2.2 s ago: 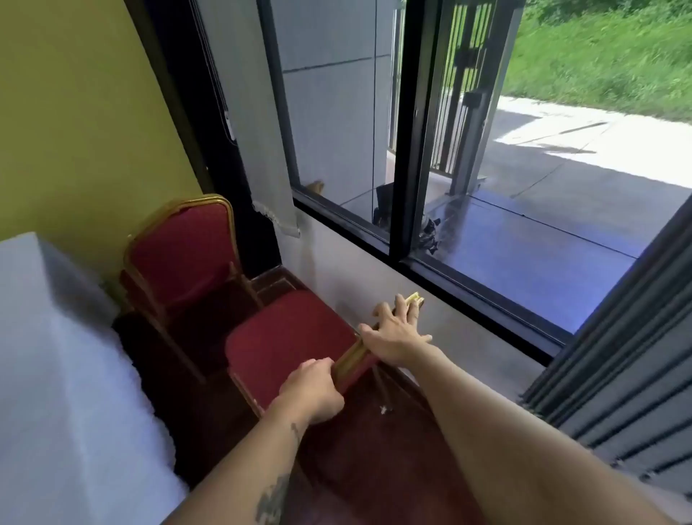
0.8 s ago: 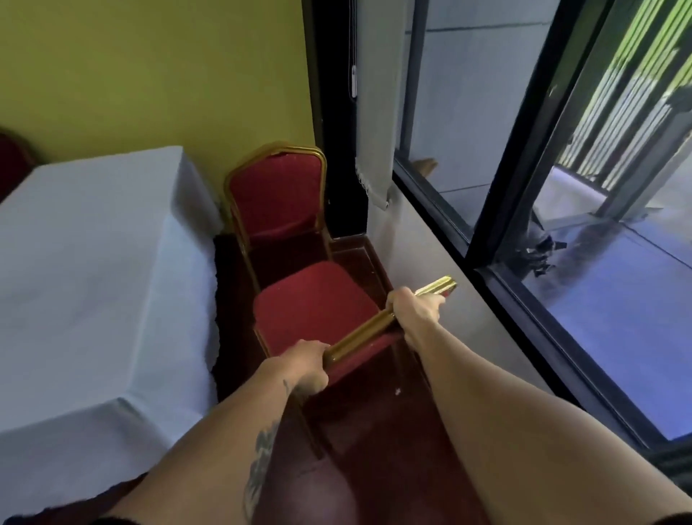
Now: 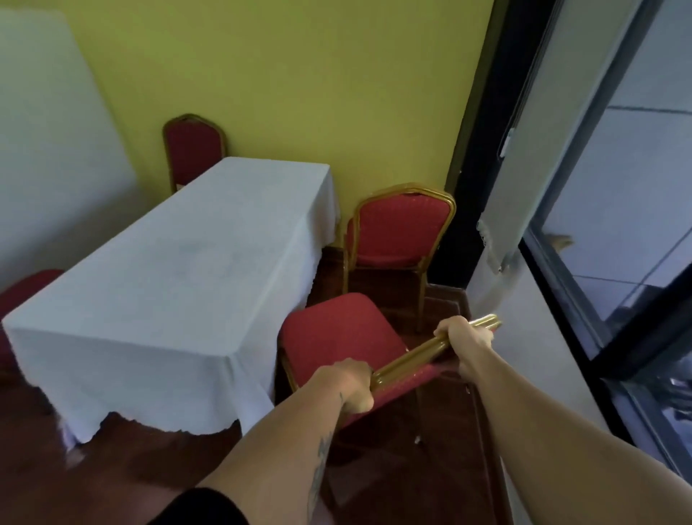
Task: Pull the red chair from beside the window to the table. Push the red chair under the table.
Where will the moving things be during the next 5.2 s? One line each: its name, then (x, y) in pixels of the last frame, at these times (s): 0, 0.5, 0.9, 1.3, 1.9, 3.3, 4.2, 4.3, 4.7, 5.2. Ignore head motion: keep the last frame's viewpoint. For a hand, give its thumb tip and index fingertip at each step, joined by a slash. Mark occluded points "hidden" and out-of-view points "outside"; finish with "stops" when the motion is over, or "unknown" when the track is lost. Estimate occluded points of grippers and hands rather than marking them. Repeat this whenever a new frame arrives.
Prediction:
red chair with gold frame: (351, 344) (328, 337) (326, 331) (322, 325) (311, 314) (311, 298) stops
red chair with gold frame: (398, 236) (398, 236) (398, 236) (398, 236) (398, 236) (381, 245) (388, 250) (389, 250) (385, 249) (384, 255)
left hand: (361, 401)/(366, 394) (351, 386)/(350, 376) (390, 361)/(380, 355) (394, 331)/(388, 326) (375, 300)/(367, 299) (401, 205)/(404, 209) (383, 202)/(385, 204) (383, 201)/(385, 202) (383, 198)/(384, 200) (399, 204)/(397, 206)
right hand: (429, 335)/(459, 330) (407, 315)/(418, 308) (414, 292)/(415, 286) (408, 268)/(409, 264) (382, 245)/(381, 241) (444, 191)/(434, 182) (428, 201)/(420, 196) (429, 200)/(420, 198) (431, 198)/(418, 195) (445, 202)/(429, 199)

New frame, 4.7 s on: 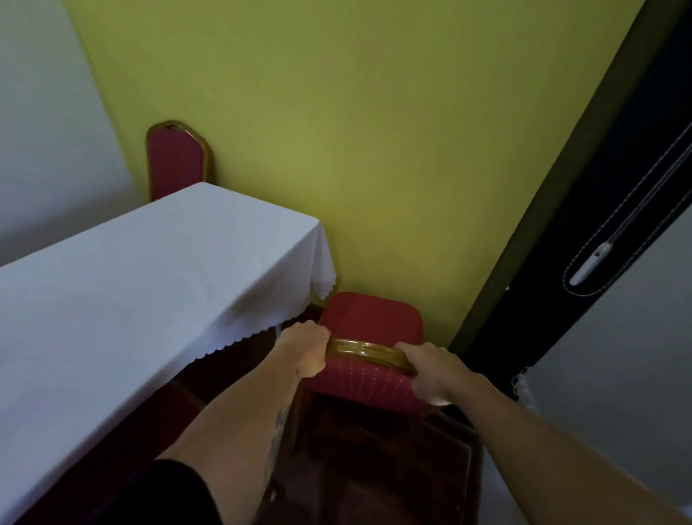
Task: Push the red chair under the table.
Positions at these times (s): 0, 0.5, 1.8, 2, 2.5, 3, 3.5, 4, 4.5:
red chair with gold frame: (368, 357) (384, 375) (330, 366) (312, 364) (306, 354) (312, 331) (299, 316) (294, 314) (301, 320)
left hand: (313, 352)/(321, 351) (336, 378)/(340, 372) (346, 420)/(351, 413) (355, 419)/(357, 407) (369, 386)/(361, 371) (356, 360)/(356, 335) (332, 344)/(331, 321) (319, 343)/(316, 328) (295, 366)/(301, 352)
right hand: (410, 379)/(389, 358) (437, 397)/(405, 376) (410, 367)/(416, 364) (411, 359)/(414, 358) (394, 320)/(397, 319) (371, 293)/(375, 293) (354, 282)/(354, 282) (346, 271)/(354, 275) (324, 300)/(357, 257)

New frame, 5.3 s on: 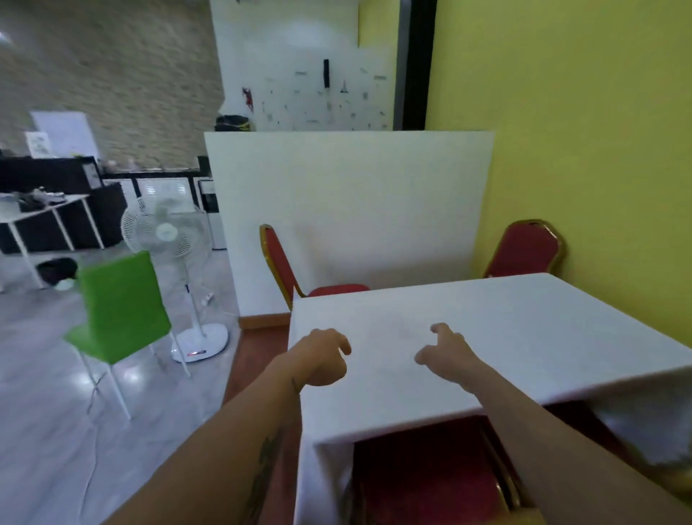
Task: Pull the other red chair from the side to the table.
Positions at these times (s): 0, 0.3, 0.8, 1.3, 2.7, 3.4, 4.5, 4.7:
red chair with gold frame: (297, 284) (297, 284) (297, 284) (297, 284) (303, 255) (321, 271) (338, 267) (339, 268)
left hand: (334, 360)/(351, 350) (251, 318)/(262, 312) (223, 253)/(231, 253) (218, 229)/(227, 227) (276, 228)/(271, 224) (300, 232)/(308, 233) (336, 232)/(345, 233) (342, 234)/(353, 232)
right hand: (422, 356)/(432, 329) (334, 317)/(332, 303) (283, 268)/(278, 262) (262, 245)/(266, 240) (266, 239)/(264, 238) (278, 241)/(297, 247) (308, 238)/(314, 246) (311, 239)/(317, 247)

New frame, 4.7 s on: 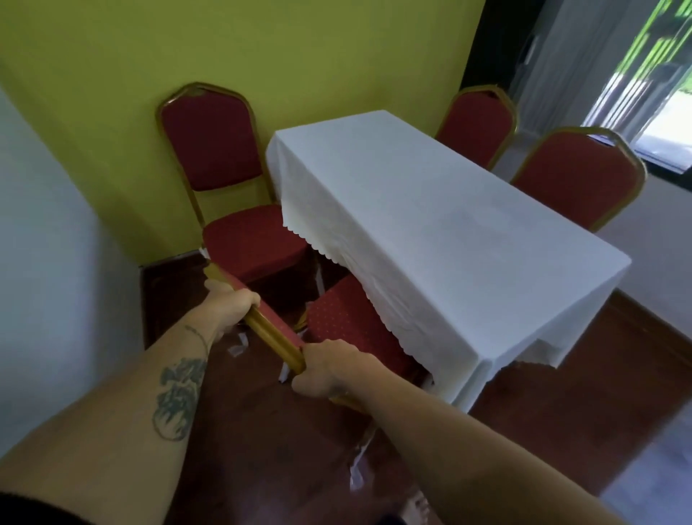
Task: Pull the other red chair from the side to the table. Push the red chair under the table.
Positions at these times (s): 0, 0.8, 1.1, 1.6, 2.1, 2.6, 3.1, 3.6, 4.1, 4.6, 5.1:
red chair with gold frame: (330, 325) (310, 292) (299, 290) (304, 290) (281, 226) stops
red chair with gold frame: (238, 214) (238, 214) (238, 214) (238, 214) (238, 214) (238, 214) (238, 214) (236, 186) (229, 193) (191, 214) (182, 193)
left hand: (255, 297)/(215, 286) (266, 251)/(234, 238) (271, 237)/(247, 244) (171, 207)/(175, 203) (91, 159)/(98, 153) (108, 105)/(119, 105) (130, 103)/(133, 104) (159, 118)/(160, 116) (156, 128)/(156, 129) (122, 147)/(120, 148) (94, 173)/(101, 168)
right hand: (297, 381)/(308, 365) (287, 322)/(302, 298) (288, 295)/(297, 282) (232, 234)/(239, 215) (156, 179)/(173, 156) (165, 121)/(181, 112) (173, 104)/(190, 104) (172, 97)/(202, 100) (155, 102)/(196, 101) (111, 115)/(154, 112) (80, 138)/(123, 125)

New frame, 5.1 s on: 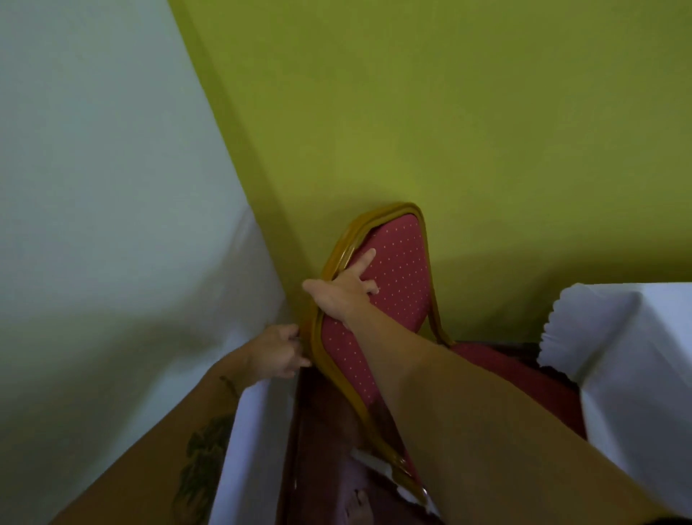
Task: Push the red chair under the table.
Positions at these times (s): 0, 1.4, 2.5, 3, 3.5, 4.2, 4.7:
red chair with gold frame: (400, 319) (498, 458) (554, 491) (533, 484) (556, 494) (573, 477) (574, 460)
left hand: (304, 366)/(317, 346) (421, 507)/(368, 414) outside outside outside/(507, 470) outside outside
right hand: (302, 287)/(373, 252) outside/(434, 513) outside outside outside outside outside

